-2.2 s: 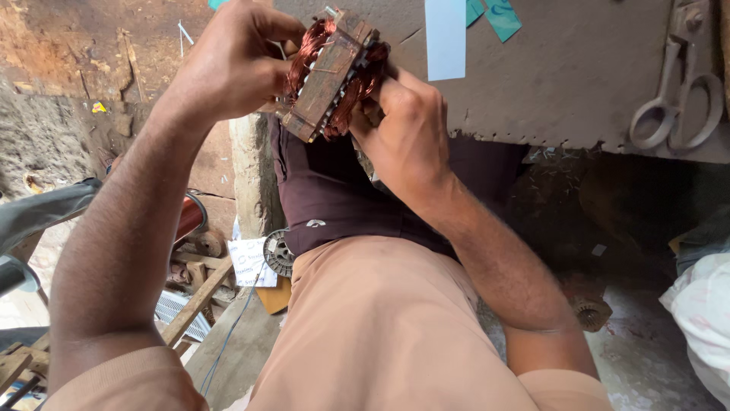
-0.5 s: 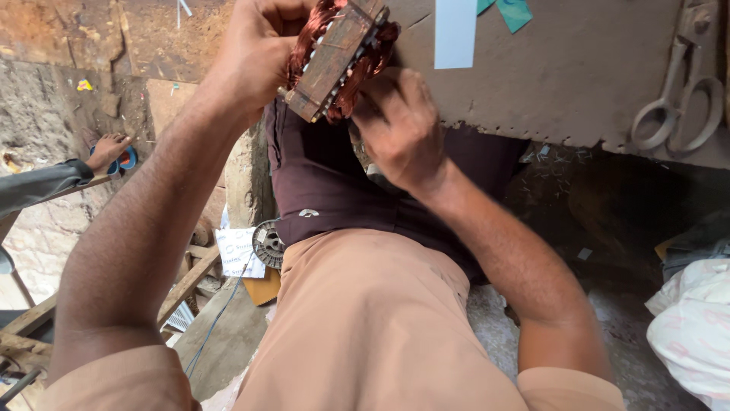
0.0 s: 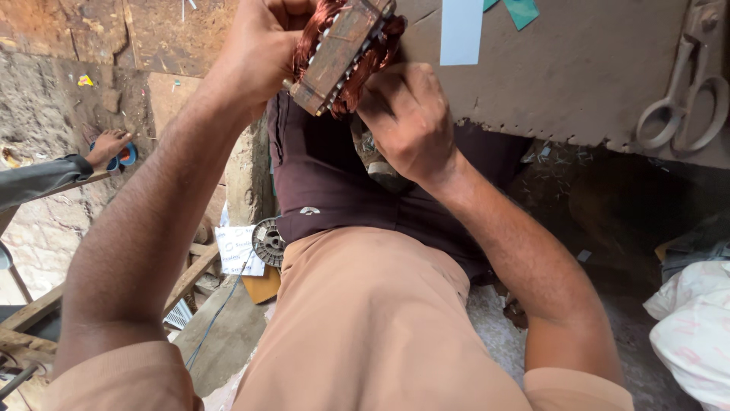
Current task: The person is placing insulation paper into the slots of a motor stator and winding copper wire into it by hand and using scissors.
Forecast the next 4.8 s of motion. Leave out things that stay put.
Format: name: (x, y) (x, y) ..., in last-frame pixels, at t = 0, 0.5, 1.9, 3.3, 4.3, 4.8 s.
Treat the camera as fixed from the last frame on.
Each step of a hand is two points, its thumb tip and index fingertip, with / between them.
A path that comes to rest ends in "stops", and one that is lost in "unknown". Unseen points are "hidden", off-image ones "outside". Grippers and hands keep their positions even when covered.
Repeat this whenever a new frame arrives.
small white insulation paper piece: hidden hidden hidden (520, 90) (403, 197) (386, 79)
left hand: (341, 25)/(342, 23) (338, 35)/(341, 26) (344, 30)/(344, 19) outside (380, 197)/(377, 192) (262, 65)/(267, 68)
right hand: (367, 101)/(364, 95) (364, 97)/(368, 93) (364, 88)/(367, 91) (492, 131)/(528, 100) (417, 190)/(425, 190) (385, 85)/(394, 78)

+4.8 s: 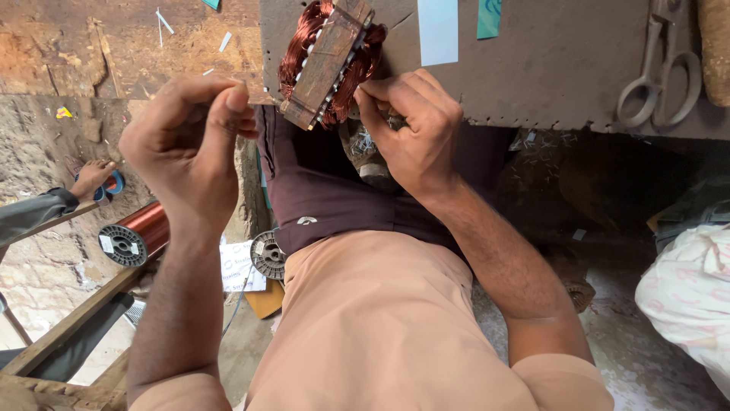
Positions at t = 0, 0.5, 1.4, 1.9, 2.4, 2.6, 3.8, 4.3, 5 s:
motor stator with copper windings: (328, 63) (328, 63) (321, 68) (309, 69) (306, 70) (302, 69) (312, 70) (332, 98) (370, 71)
left hand: (236, 86)/(241, 88) (246, 72)/(248, 75) (304, 57)/(311, 44) (297, 50)/(296, 40) (290, 43)/(291, 47) (284, 40)/(286, 45) (295, 57)/(295, 60) (373, 43)/(366, 29) (407, 78)/(385, 56)
right hand: (360, 93)/(368, 86) (359, 87)/(369, 89) (370, 82)/(348, 83) (354, 78)/(340, 78) (359, 69)/(340, 74) (351, 70)/(352, 75) (369, 92)/(352, 85) (346, 112)/(346, 99) (368, 112)/(354, 105)

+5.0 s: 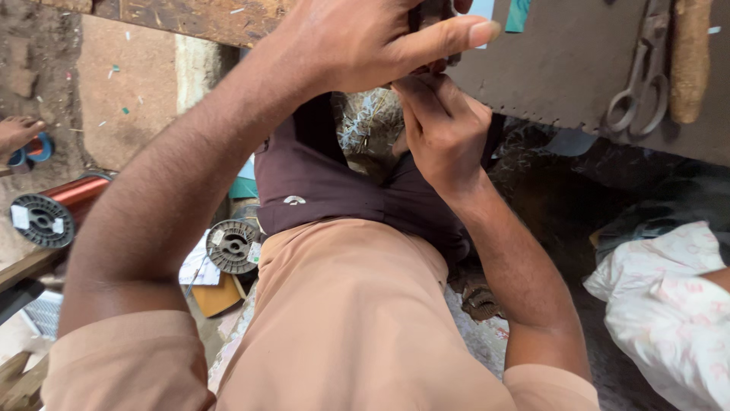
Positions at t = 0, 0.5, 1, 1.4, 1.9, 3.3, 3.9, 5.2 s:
motor stator with copper windings: (431, 34) (395, 30) (410, 21) (420, 26) (423, 19) (395, 46) (399, 51) (371, 54)
left hand: (471, 43)/(441, 27) (418, 24)/outside (449, 34)/outside (462, 46)/(459, 8) (473, 20)/outside (382, 112)/(358, 26) (328, 43)/outside (357, 51)/outside
right hand: (405, 83)/(399, 71) (407, 113)/(409, 85) (390, 73)/(382, 61) (378, 86)/(369, 79) (369, 78)/(372, 59) (383, 109)/(418, 59) (524, 64)/(530, 1) (521, 29)/(528, 10)

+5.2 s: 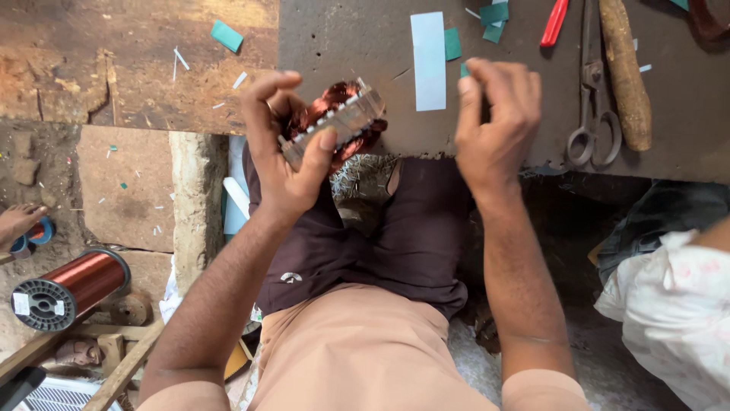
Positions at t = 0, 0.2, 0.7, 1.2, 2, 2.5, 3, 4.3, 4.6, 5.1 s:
motor stator with copper windings: (336, 123) (339, 113) (337, 108) (343, 93) (354, 93) (358, 99) (353, 76) (377, 80) (372, 69) (340, 88)
red-handled screwdriver: (557, 18) (557, 18) (505, 90) (461, 152) (364, 163) hidden hidden hidden hidden (500, 77)
left hand: (323, 124)/(285, 74) (326, 117)/(282, 85) (329, 115)/(284, 78) (346, 83)/(298, 39) (368, 89)/(325, 71) (362, 73)/(350, 25) (337, 41)/(323, 32) (392, 56)/(381, 33) (380, 38)/(393, 31) (327, 85)/(302, 51)
right hand: (468, 80)/(471, 65) (405, 106)/(411, 77) outside (455, 167)/(462, 153) (367, 177)/(363, 154) (294, 219)/(328, 204) (299, 196)/(342, 208) (311, 179)/(351, 188) (324, 187)/(369, 199) (435, 109)/(475, 144)

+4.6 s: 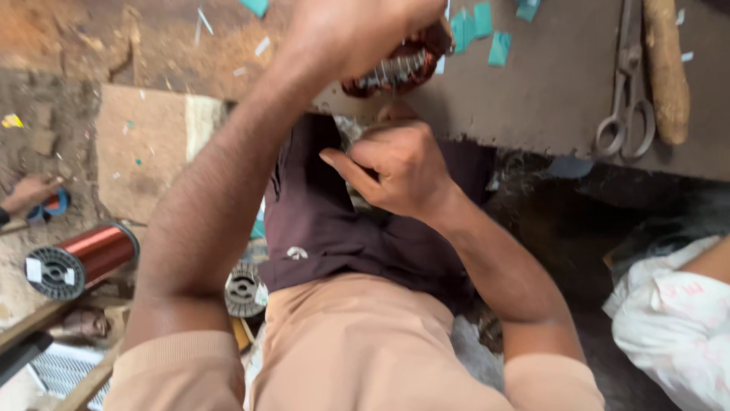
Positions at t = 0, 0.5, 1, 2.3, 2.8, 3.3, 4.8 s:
motor stator with copper windings: (397, 55) (368, 66) (359, 58) (359, 52) (362, 51) (362, 51) (374, 72)
red-handled screwdriver: hidden (524, 68) (549, 44) stops
left hand: (408, 24)/(420, 18) (356, 59)/(334, 25) (314, 29)/(317, 15) (334, 37)/(329, 9) (329, 34)/(330, 11) (329, 38)/(324, 8) (363, 70)/(345, 32)
right hand: (343, 164)/(387, 179) (457, 95)/(495, 132) (363, 119)/(407, 105) (375, 101)/(396, 86) (387, 96)/(397, 87) (383, 110)/(389, 96) (399, 97)/(400, 85)

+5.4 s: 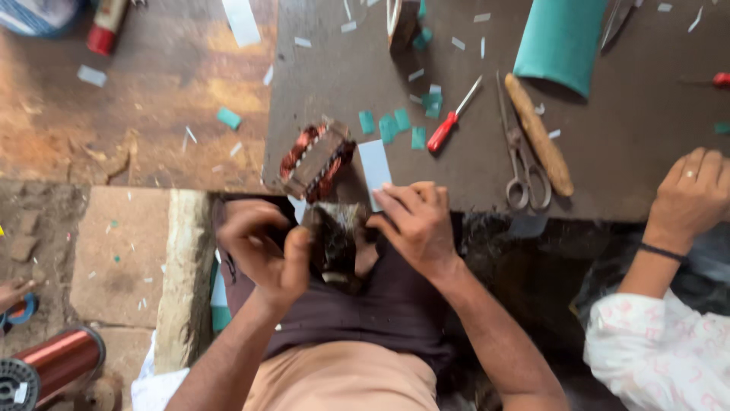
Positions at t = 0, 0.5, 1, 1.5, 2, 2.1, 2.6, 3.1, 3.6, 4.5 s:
large metal scissors: (517, 146) (517, 146) (497, 162) (414, 279) (410, 263) (410, 263) (413, 255) (419, 250) (475, 248) (409, 277)
long white insulation paper strip: (375, 171) (381, 204) (393, 197) (407, 186) (411, 182) (410, 182) (411, 193) (413, 213) (404, 234) (400, 189)
left hand: (307, 224)/(272, 205) (398, 214)/(387, 191) (407, 210)/(398, 194) (411, 211)/(413, 185) (413, 213)/(424, 170) (412, 213)/(423, 171) (412, 228)/(421, 176) (416, 250)/(426, 181) (425, 236)/(407, 181) (407, 215)/(411, 179)
right hand: (373, 221)/(378, 191) (401, 229)/(408, 224) (496, 214)/(503, 197) (384, 320)/(390, 306) (376, 302)/(390, 292) (377, 302)/(391, 292) (379, 296)/(393, 286) (384, 288)/(401, 281) (418, 272)/(429, 246) (377, 311)/(387, 302)

